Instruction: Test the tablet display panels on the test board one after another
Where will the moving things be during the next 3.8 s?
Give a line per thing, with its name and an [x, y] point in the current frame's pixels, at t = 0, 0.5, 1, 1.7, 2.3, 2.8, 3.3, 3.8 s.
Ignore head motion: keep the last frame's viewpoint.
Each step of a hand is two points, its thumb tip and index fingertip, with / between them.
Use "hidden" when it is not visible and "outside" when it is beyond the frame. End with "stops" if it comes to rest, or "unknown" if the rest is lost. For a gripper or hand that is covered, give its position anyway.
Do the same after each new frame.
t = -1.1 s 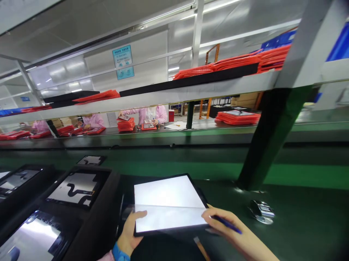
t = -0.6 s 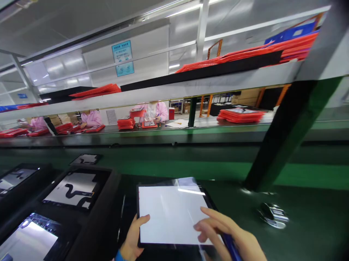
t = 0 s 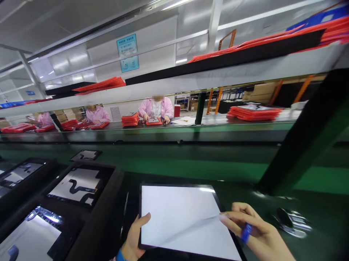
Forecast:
tablet display panel: [184, 221] [186, 222] [185, 222] [182, 217] [179, 215] [177, 213] [178, 214] [174, 213]
clear protective film: [184, 221] [185, 207] [182, 183] [180, 214] [178, 214] hidden hidden hidden
blue pen-like tool: [246, 233] [241, 228] [253, 231] [259, 239] [188, 245] [258, 257] [259, 260] outside
left hand: [150, 213]/[151, 205] [140, 201]/[158, 201] [146, 205]/[157, 203] [144, 203]/[158, 205] [138, 202]/[156, 201] [138, 201]/[151, 200] [139, 202]/[149, 201] [135, 205]/[146, 200]
right hand: [220, 219]/[220, 219] [218, 212]/[219, 217] [222, 205]/[224, 209] [232, 210]/[229, 204] [190, 240]/[170, 232] [233, 234]/[234, 216] [230, 236]/[233, 221] outside

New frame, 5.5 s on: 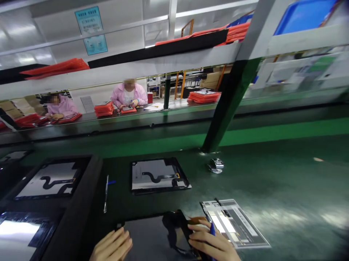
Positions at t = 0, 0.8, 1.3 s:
tablet display panel: [155, 239] [164, 238] [161, 236]
blue pen-like tool: [213, 236] [225, 244] [220, 240]
orange flex test cable: [196, 220] [183, 219] [181, 216]
left hand: [123, 252]/[129, 239] [141, 233]/[141, 215] [166, 231]/[164, 222]
right hand: [197, 248]/[187, 243] [200, 220]/[203, 239] [194, 219]/[204, 241]

